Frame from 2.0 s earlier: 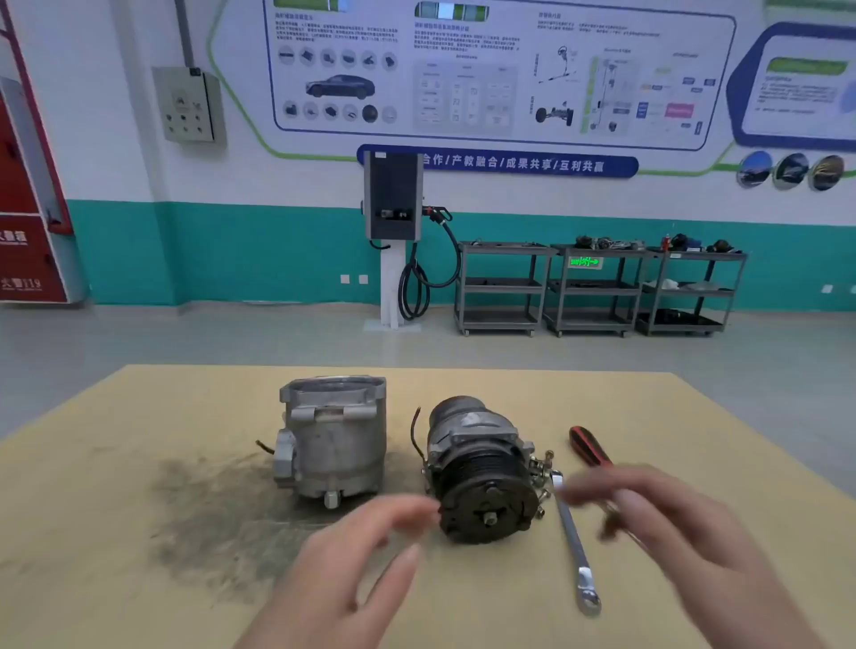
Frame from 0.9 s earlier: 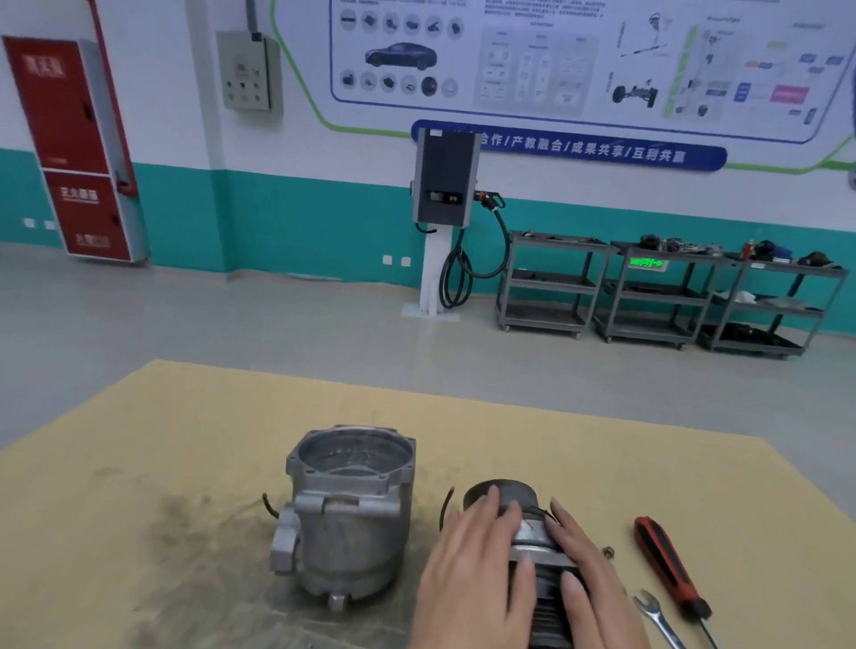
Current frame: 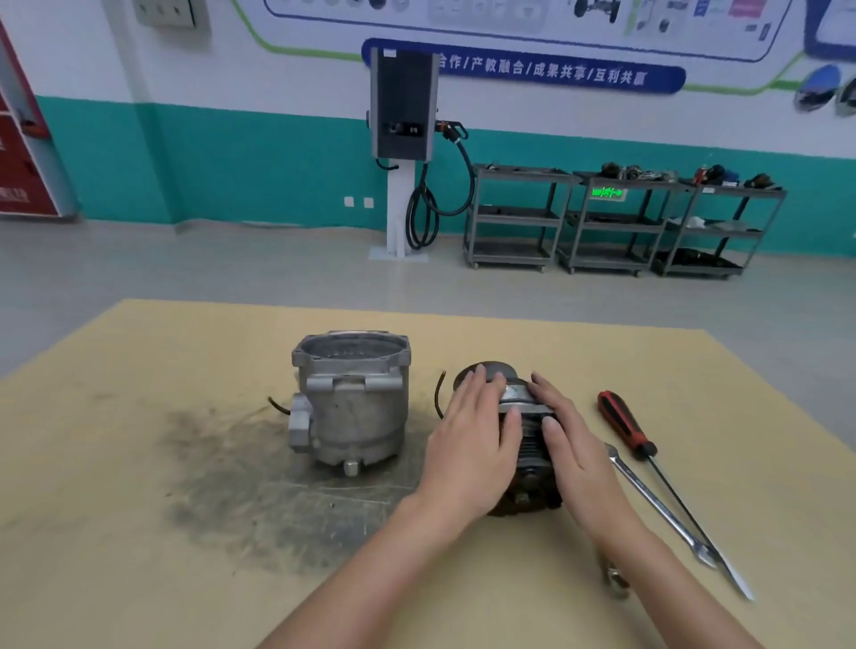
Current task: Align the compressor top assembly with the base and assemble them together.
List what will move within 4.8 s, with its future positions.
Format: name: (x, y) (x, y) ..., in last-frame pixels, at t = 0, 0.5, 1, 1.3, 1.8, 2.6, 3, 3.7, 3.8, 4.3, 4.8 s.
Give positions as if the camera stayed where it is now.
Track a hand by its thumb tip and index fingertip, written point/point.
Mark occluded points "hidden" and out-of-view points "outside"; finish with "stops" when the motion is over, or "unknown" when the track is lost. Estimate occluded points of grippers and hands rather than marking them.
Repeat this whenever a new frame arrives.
compressor top assembly with black pulley: (522, 435) (504, 438) (509, 442) (512, 445) (519, 453) (520, 455) (518, 457) (524, 462) (529, 469) (536, 490) (541, 555)
gray metal compressor base housing: (350, 400) (365, 407) (362, 405) (361, 434) (387, 444) (386, 453) (388, 449) stops
left hand: (516, 402)/(500, 364) (408, 364)/(373, 333) (399, 425)/(370, 407) (409, 468)/(382, 446) (442, 506)/(416, 476) (408, 527)/(296, 412) (394, 522)/(313, 410) (389, 501)/(348, 421) (387, 496)/(348, 416) (385, 490)/(337, 416) (383, 499)/(331, 434)
right hand: (538, 411)/(524, 386) (505, 444)/(544, 378) (481, 466)/(560, 393) (486, 461)/(562, 396) (513, 478)/(568, 412) (485, 483)/(565, 433) (494, 480)/(560, 428) (510, 477)/(566, 419) (513, 478)/(569, 419) (532, 488)/(587, 435) (543, 479)/(625, 398)

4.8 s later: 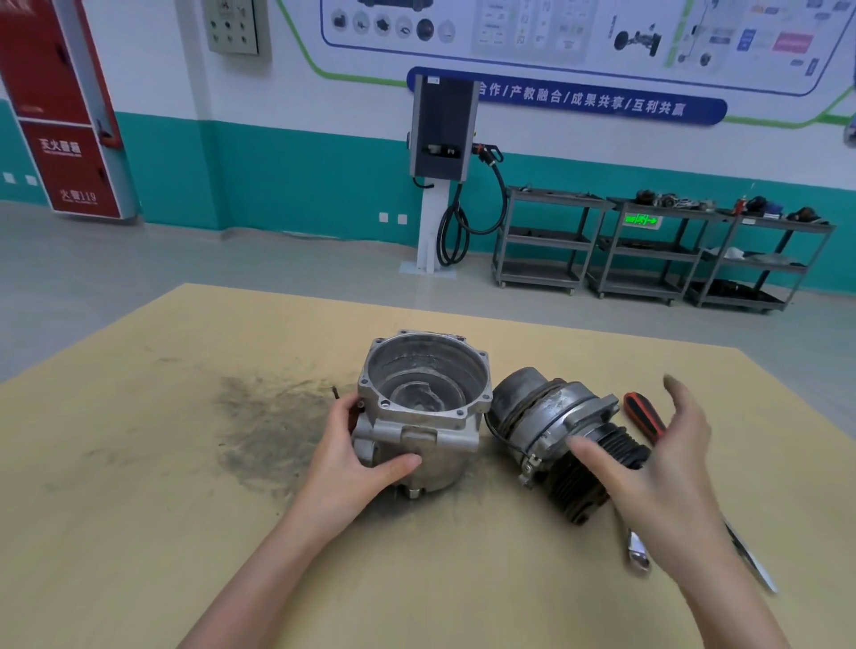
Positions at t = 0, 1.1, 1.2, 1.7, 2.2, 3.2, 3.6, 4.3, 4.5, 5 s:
compressor top assembly with black pulley: (562, 435) (562, 435) (562, 435) (562, 435) (562, 435) (574, 401) (571, 390) (572, 384) (572, 380) (575, 360)
left hand: (413, 458)/(371, 395) (333, 405)/(350, 394) (346, 421)/(364, 402) (325, 406)/(339, 393) (315, 362)/(320, 324) (540, 440)/(571, 377) (537, 426)/(578, 359) (537, 430)/(570, 373) (543, 429)/(564, 369) (560, 397)/(552, 347)
right hand: (568, 437)/(649, 376) (421, 433)/(449, 332) (386, 430)/(442, 335) (439, 419)/(423, 329) (612, 376)/(619, 353) (541, 470)/(595, 400) (565, 435)/(614, 371) (599, 394)/(607, 371) (604, 382)/(597, 370) (602, 344)/(589, 345)

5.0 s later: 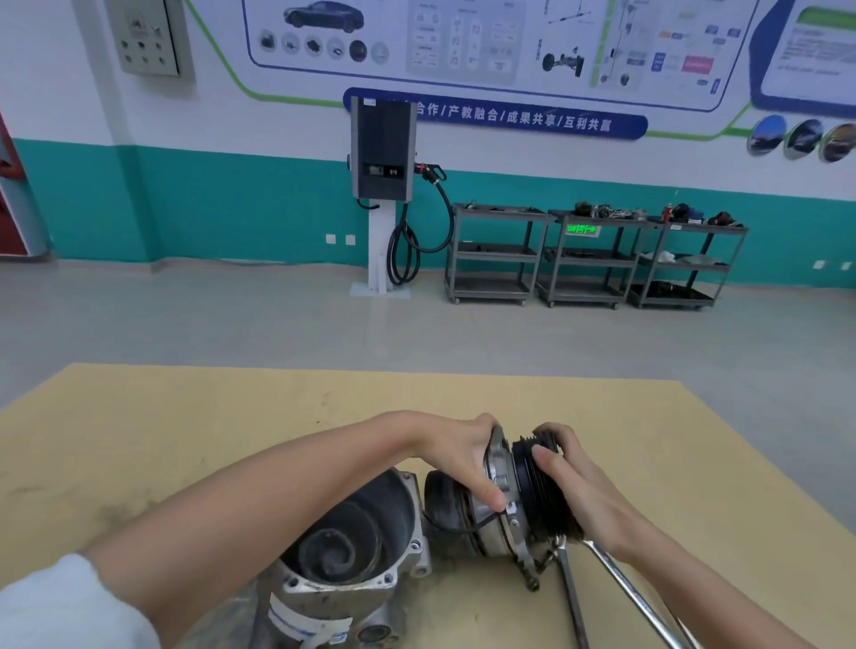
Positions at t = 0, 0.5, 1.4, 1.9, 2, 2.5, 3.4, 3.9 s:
compressor top assembly with black pulley: (506, 498) (512, 495) (289, 512) (308, 509) (313, 510) (312, 516) (293, 527) (317, 516)
gray metal compressor base housing: (344, 569) (344, 569) (344, 569) (344, 569) (344, 569) (344, 569) (322, 603) (316, 611)
left hand: (502, 500)/(493, 426) (520, 506)/(500, 443) (358, 493)/(305, 395) (377, 519)/(320, 430) (381, 526)/(323, 437) (372, 546)/(321, 443) (278, 550)/(283, 438) (279, 556)/(288, 443)
right hand: (540, 446)/(529, 435) (541, 449)/(530, 429) (289, 397)/(280, 329) (309, 429)/(292, 357) (312, 438)/(295, 366) (310, 455)/(293, 377) (269, 495)/(281, 396) (338, 556)/(396, 394)

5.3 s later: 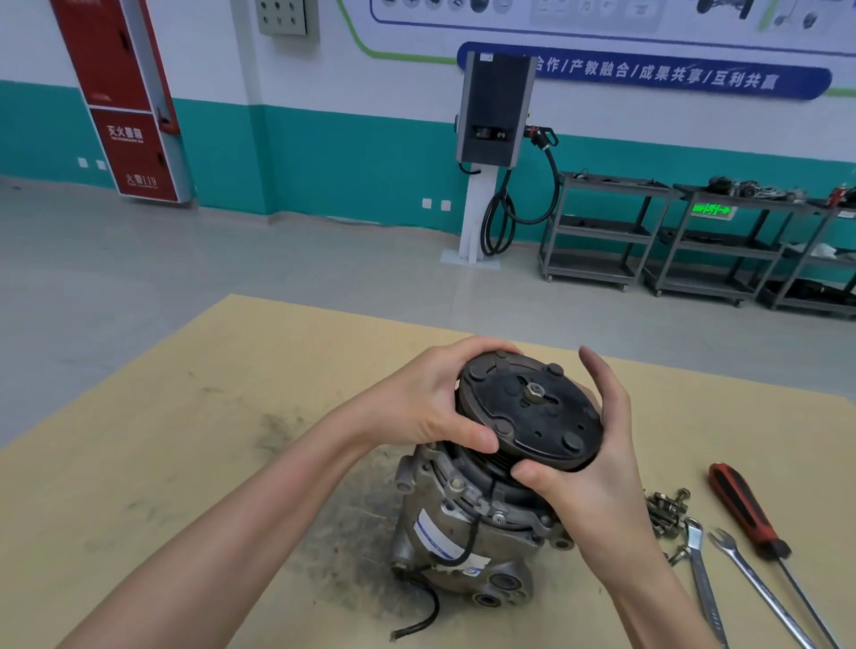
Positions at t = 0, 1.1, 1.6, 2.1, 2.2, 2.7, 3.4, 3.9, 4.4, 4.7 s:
gray metal compressor base housing: (464, 542) (467, 540) (471, 540) (471, 541) (471, 542) (471, 539) (468, 538) (469, 542) (482, 549) (483, 550)
left hand: (529, 434)/(514, 361) (455, 497)/(448, 403) (456, 483)/(446, 393) (451, 475)/(443, 400) (451, 474)/(443, 401) (449, 467)/(445, 397) (449, 462)/(448, 397) (450, 470)/(443, 401) stops
right hand: (512, 487)/(571, 349) (497, 504)/(556, 362) (526, 460)/(558, 351) (526, 455)/(557, 354) (529, 460)/(557, 354) (505, 484)/(565, 354) (505, 479)/(568, 358) (542, 509)/(588, 373) (520, 570)/(546, 416) (507, 563)/(540, 424)

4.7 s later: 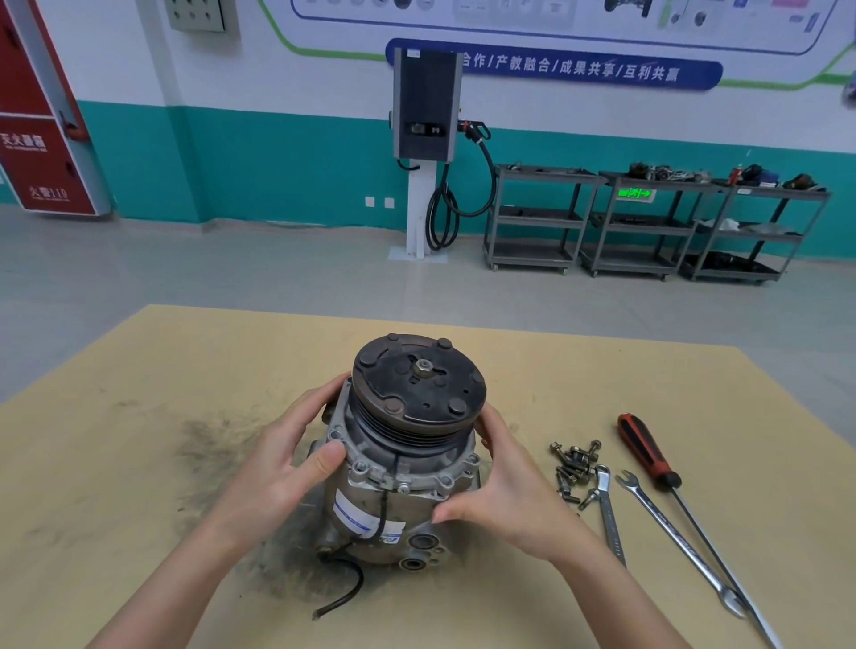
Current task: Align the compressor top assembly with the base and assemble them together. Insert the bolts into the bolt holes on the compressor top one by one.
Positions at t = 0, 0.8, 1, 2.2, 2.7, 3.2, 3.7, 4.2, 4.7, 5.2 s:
compressor top assembly with black pulley: (412, 409) (413, 410) (414, 409) (413, 397) (438, 401) (496, 407) stops
gray metal compressor base housing: (387, 508) (390, 509) (390, 509) (390, 494) (416, 502) (468, 505) stops
small metal bolt: hidden hidden hidden hidden hidden hidden (557, 482) (603, 454) (565, 437) (554, 443)
left hand: (349, 437)/(355, 374) (353, 443)/(354, 377) (352, 445)/(355, 377) (387, 536)/(353, 436) (414, 532)/(379, 433) (469, 541)/(427, 450) (442, 529)/(405, 440) (448, 534)/(419, 457) (453, 531)/(423, 452) (453, 531)/(425, 459)
right hand: (415, 519)/(446, 390) (438, 485)/(447, 395) (439, 485)/(446, 397) (516, 504)/(486, 460) (506, 486)/(486, 437) (604, 459)/(594, 454) (553, 489)/(546, 480) (605, 445)/(604, 447) (567, 428)/(564, 430) (562, 438)/(544, 434)

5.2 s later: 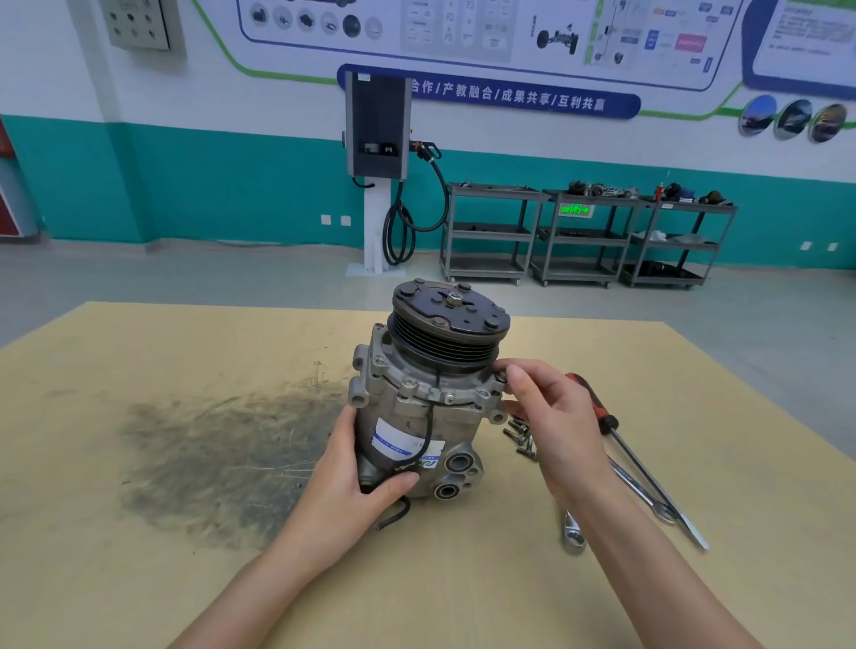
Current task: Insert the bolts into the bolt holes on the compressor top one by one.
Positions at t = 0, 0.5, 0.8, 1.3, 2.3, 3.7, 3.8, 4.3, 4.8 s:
small metal bolt: (527, 452) (527, 452) (527, 452) (527, 452) (527, 452) (527, 452) (527, 452) (529, 454) (504, 374)
right hand: (506, 369)/(490, 365) (503, 373)/(485, 364) (500, 372)/(488, 366) (504, 377)/(491, 364) (500, 375)/(488, 365) (506, 371)/(498, 365) (532, 366)/(527, 361) (528, 455)/(536, 450) (506, 380)/(496, 365)

